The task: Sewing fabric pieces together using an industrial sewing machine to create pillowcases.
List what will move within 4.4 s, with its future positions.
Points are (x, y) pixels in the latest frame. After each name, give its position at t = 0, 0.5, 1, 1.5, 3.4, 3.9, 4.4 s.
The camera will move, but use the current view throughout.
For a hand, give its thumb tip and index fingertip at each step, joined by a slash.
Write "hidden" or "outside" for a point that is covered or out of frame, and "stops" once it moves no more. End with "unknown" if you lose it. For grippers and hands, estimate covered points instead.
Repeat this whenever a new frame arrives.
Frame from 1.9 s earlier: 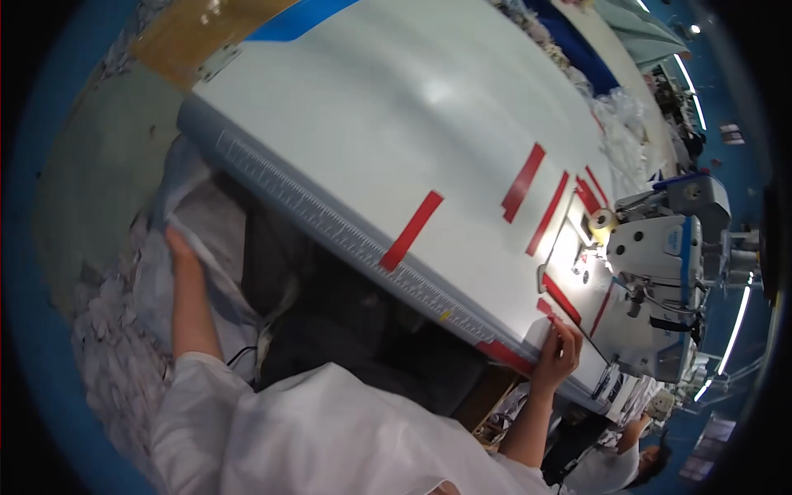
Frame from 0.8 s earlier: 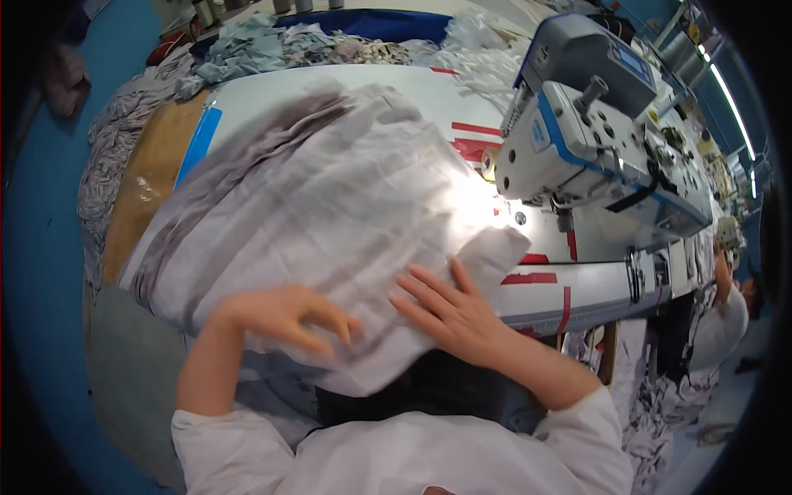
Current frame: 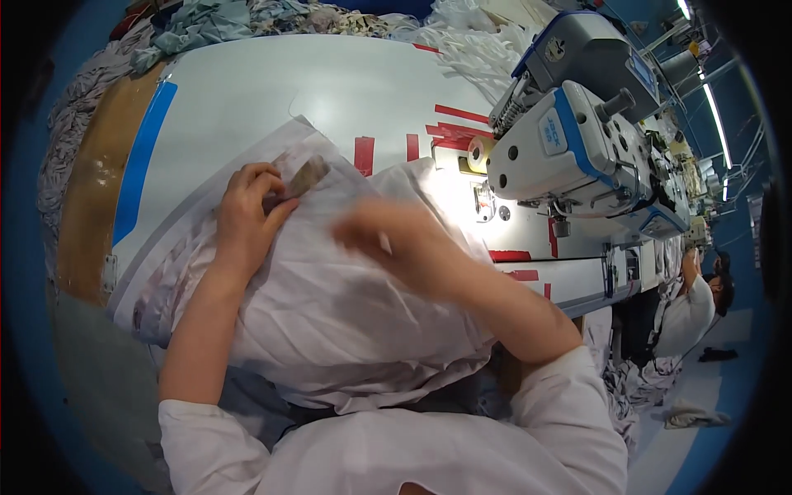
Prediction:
pale lilac printed pillowcase fabric: (316, 291) (315, 254) (315, 253) (315, 242) (302, 300) (233, 371) (443, 417)
left hand: (291, 206)/(282, 193) (302, 193)/(305, 183) (308, 209)/(307, 194) (302, 190)/(302, 177) (239, 412)/(233, 406) unknown
right hand: (354, 246)/(343, 232) (332, 170)/(331, 161) (335, 166)/(334, 148) (331, 167)/(328, 156) (345, 132)/(338, 116) (607, 304)/(560, 253) (713, 348)/(709, 338)

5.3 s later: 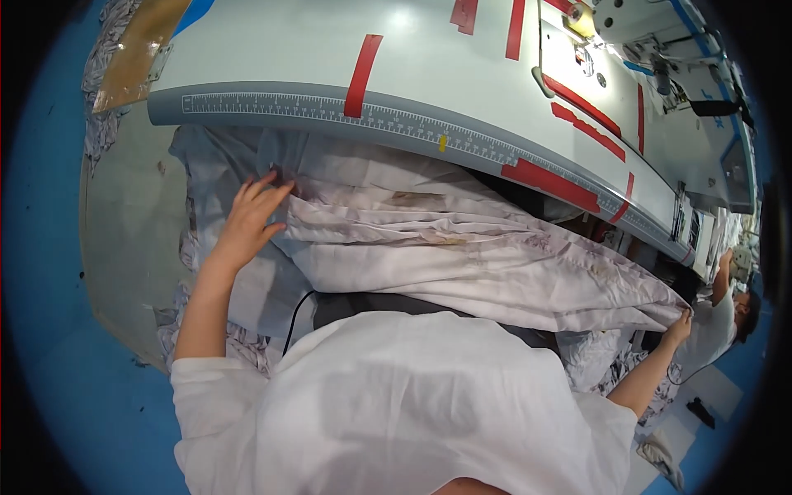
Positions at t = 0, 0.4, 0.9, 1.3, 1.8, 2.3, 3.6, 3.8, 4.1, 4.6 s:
pale lilac printed pillowcase fabric: (452, 241) (437, 254) (439, 250) (435, 247) (431, 247) (431, 252) (433, 243) (435, 243) (428, 246) (439, 253)
left hand: (279, 224)/(290, 192) (265, 247)/(268, 231) (271, 216)/(255, 199) (267, 218)/(258, 198) (247, 220)/(242, 206) (235, 230)/(228, 213) (215, 171)/(226, 160) (222, 181)/(231, 170) (207, 181)/(207, 171) (163, 190)/(159, 192)
right hand: (688, 307)/(686, 310) (683, 311)/(681, 311) (686, 299)/(683, 297) (678, 299)/(675, 300) (679, 297)/(676, 298) (677, 302)/(675, 302) (681, 300)/(678, 299) (685, 300)/(682, 299) (683, 301)/(681, 302) (672, 299)/(673, 296)

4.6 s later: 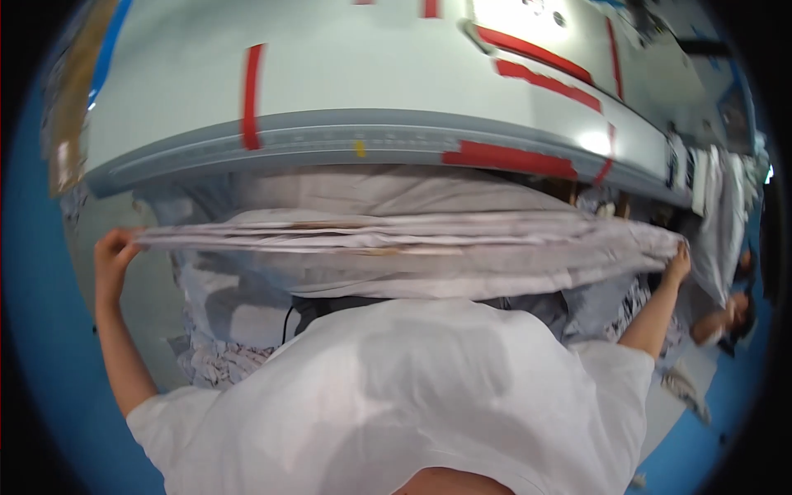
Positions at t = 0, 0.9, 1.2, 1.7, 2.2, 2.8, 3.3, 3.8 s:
pale lilac printed pillowcase fabric: (408, 241) (409, 240) (412, 228) (334, 208) (287, 212) (420, 199) (421, 196) (518, 195)
left hand: (135, 244)/(133, 246) (124, 276)/(125, 277) (114, 258)/(117, 259) (100, 190)/(99, 189) (103, 190)/(103, 191) (92, 193)/(91, 193) (83, 189)/(83, 194) (574, 113)/(588, 88)
right hand: (680, 243)/(681, 239) (532, 242)/(536, 223) (524, 252)/(526, 238) (604, 178)/(607, 172) (615, 164)/(617, 164) (601, 155)/(603, 150) (604, 154)/(609, 153) (601, 146)/(607, 142)

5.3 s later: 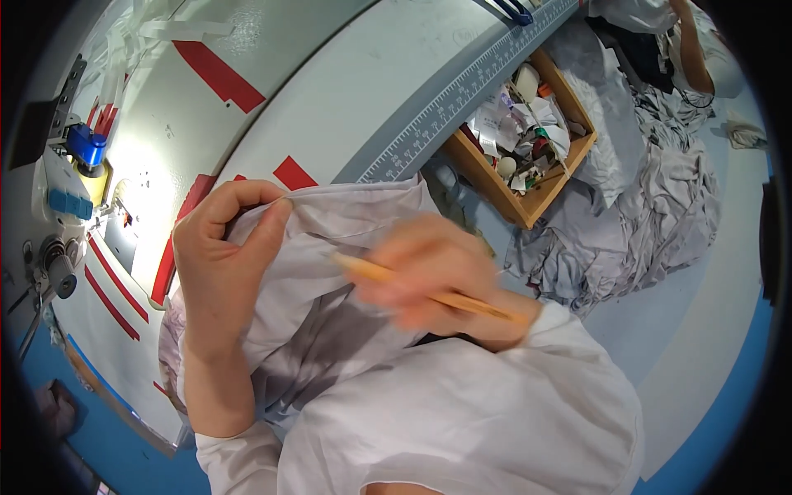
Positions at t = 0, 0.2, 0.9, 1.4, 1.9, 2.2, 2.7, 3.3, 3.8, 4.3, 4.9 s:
pale lilac printed pillowcase fabric: (309, 303) (308, 301) (310, 298) (315, 304) (333, 295) (336, 295) (331, 299) (305, 426) (295, 338) (257, 360) (226, 329)
orange wooden marking pencil: (427, 292) (420, 236) (422, 223) (419, 240) (549, 182) (538, 192) hidden hidden hidden hidden hidden
left hand: (289, 205)/(284, 202) (287, 207)/(283, 200) (288, 221)/(282, 209) (297, 239)/(293, 228) (283, 231)/(280, 222) (283, 224)/(278, 216) (283, 222)/(280, 217) outside (165, 379)/(160, 381) (155, 359)/(151, 362) (164, 269)/(159, 264)
right hand: (459, 271)/(440, 256) (348, 224)/(345, 220) (357, 212)/(352, 208) (337, 216)/(343, 217) (537, 153)/(515, 143) (538, 170)/(543, 162) (539, 168)/(544, 147) (397, 435)/(390, 421) (343, 226)/(339, 200) (411, 107)/(401, 80) (181, 263)/(165, 250)

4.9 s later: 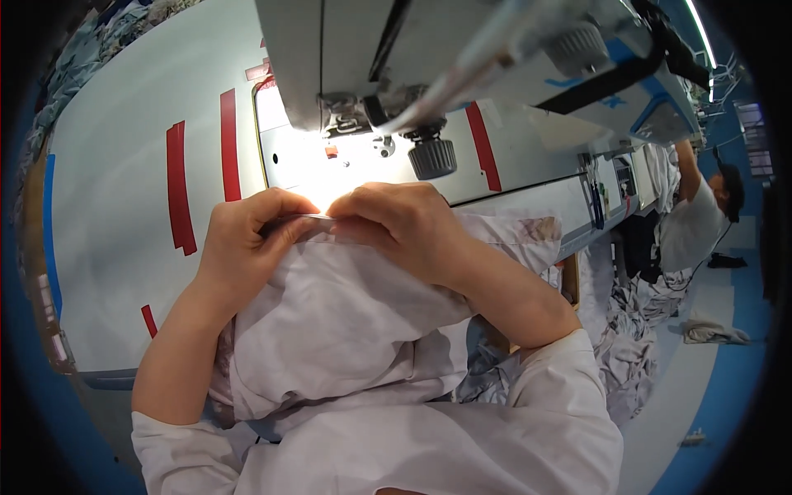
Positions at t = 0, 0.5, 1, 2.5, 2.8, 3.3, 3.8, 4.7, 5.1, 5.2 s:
pale lilac printed pillowcase fabric: (346, 316) (354, 288) (349, 279) (356, 282) (351, 281) (352, 284) (373, 279) (259, 285) (279, 305) (263, 291)
left hand: (306, 221)/(305, 213) (316, 181)/(302, 179) (305, 147)/(292, 149) (304, 152)/(298, 153) (318, 130)/(306, 137) (316, 133)/(299, 140) (294, 298)/(268, 202) (187, 302)/(172, 237) (273, 347)/(282, 306) (340, 372)/(359, 346)
right hand: (340, 232)/(338, 210) (378, 186)/(380, 171) (365, 178)/(363, 168) (398, 135)/(401, 131) (399, 130)/(404, 127) (402, 132)/(409, 129) (421, 158)/(428, 154) (367, 368)/(355, 368) (362, 382)/(351, 380) (359, 383)/(352, 386)

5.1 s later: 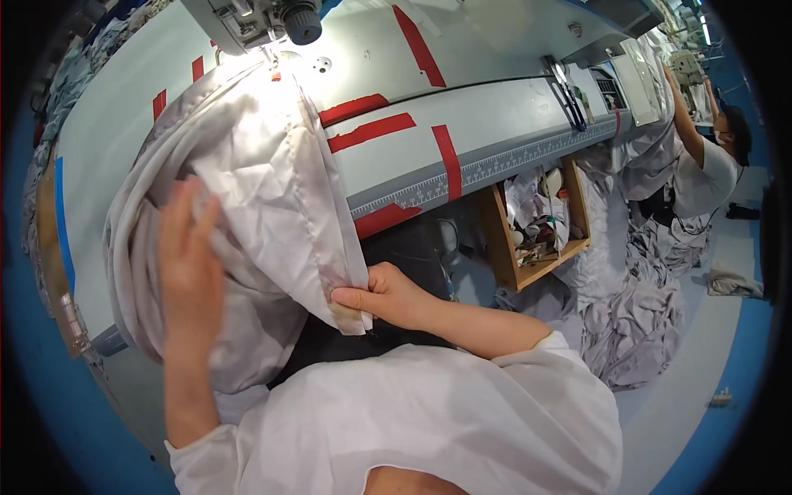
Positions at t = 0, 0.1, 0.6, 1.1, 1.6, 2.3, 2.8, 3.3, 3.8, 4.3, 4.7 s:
pale lilac printed pillowcase fabric: (241, 217) (234, 214) (237, 224) (233, 219) (228, 213) (243, 213) (233, 197) (232, 203) (216, 163) (197, 144) (210, 147)
left hand: (234, 255)/(235, 206) (292, 272)/(298, 231) (218, 242)/(225, 243) (359, 281)/(338, 294) (356, 288)/(341, 293) (278, 154)/(286, 110) (267, 125)/(279, 99) (187, 197)/(156, 143) (170, 102)/(162, 70) (176, 50)/(166, 35) (218, 139)/(194, 80)
right hand: (333, 300)/(327, 303) (330, 302)/(327, 309) (343, 301)/(353, 320) (342, 323)/(364, 329) (338, 334)/(331, 330) (352, 268)/(339, 263) (348, 242)/(332, 238) (342, 233)/(328, 225) (321, 190)/(306, 183) (321, 172)/(295, 162) (315, 169)/(290, 154)

